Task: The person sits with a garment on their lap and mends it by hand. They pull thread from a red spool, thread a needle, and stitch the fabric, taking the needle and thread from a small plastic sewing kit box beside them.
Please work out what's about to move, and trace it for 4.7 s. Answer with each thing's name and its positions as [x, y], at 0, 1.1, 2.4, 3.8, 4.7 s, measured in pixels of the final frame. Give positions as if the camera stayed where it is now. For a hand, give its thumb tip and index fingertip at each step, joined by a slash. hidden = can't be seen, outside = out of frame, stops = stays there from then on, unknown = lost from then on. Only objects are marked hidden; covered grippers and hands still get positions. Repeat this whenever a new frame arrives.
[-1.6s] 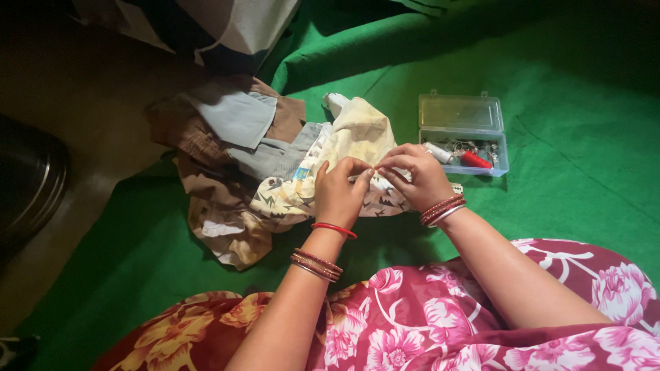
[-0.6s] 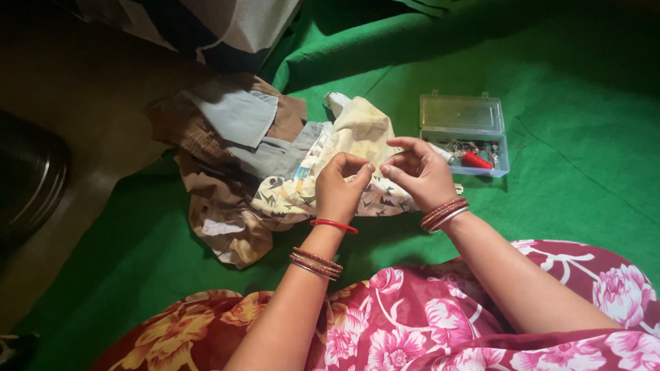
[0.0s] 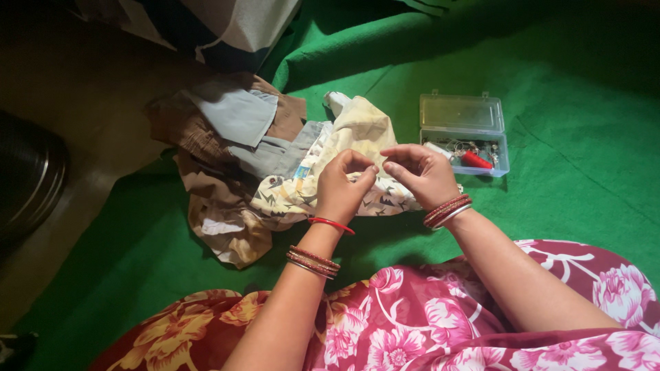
thin white sewing thread: [379, 166] [382, 163] [382, 163] [444, 135] [399, 171]
left hand: [375, 170]/[369, 168] [379, 166]/[379, 167] [378, 165]/[380, 167] [349, 160]/[355, 165] [337, 150]/[338, 148]
right hand: [388, 168]/[384, 155] [392, 166]/[388, 160] [392, 166]/[386, 161] [550, 108]/[544, 111] [513, 105]/[511, 105]

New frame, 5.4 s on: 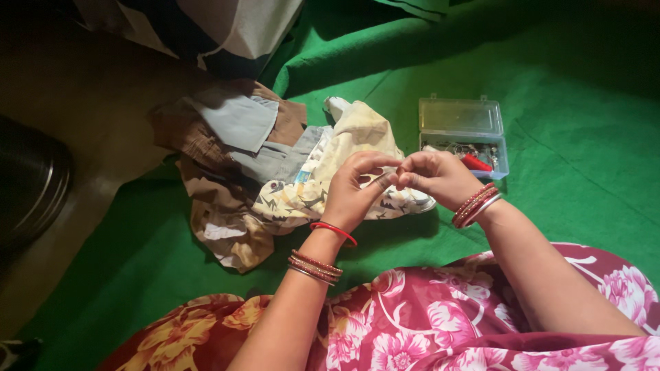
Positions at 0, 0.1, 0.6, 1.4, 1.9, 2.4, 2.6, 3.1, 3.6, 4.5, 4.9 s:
thin white sewing thread: [397, 172] [400, 173] [384, 166] [387, 164] [389, 162] [391, 152] [388, 158] [378, 162] [379, 158] [378, 161] [382, 157]
left hand: [396, 179]/[395, 164] [396, 182]/[398, 167] [382, 163]/[382, 165] [358, 172]/[359, 165] [344, 171]/[345, 177] [375, 167]/[375, 161] [383, 180]/[382, 174] [387, 188]/[389, 181] [371, 159]/[371, 153] [373, 155]/[374, 156] [375, 157]/[377, 158]
right hand: [401, 179]/[398, 180] [400, 180]/[397, 182] [401, 169]/[387, 166] [396, 165]/[393, 160] [397, 164]/[394, 160] [401, 152]/[397, 149] [401, 151]/[395, 150] [385, 160]/[381, 159] [388, 160]/[384, 157] [383, 165]/[385, 158] [386, 163]/[386, 153]

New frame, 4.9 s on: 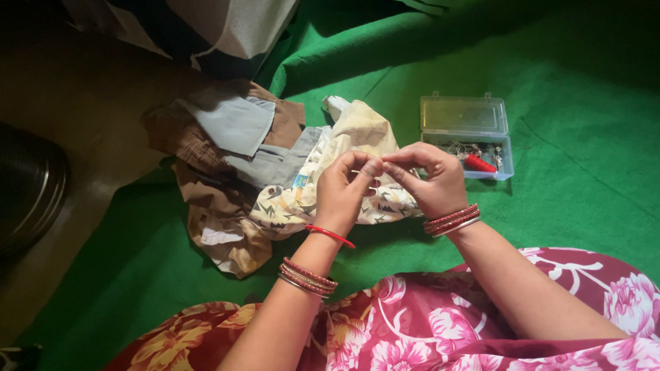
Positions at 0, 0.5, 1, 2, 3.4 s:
left hand: [376, 162]/[377, 163] [384, 172]/[371, 143] stops

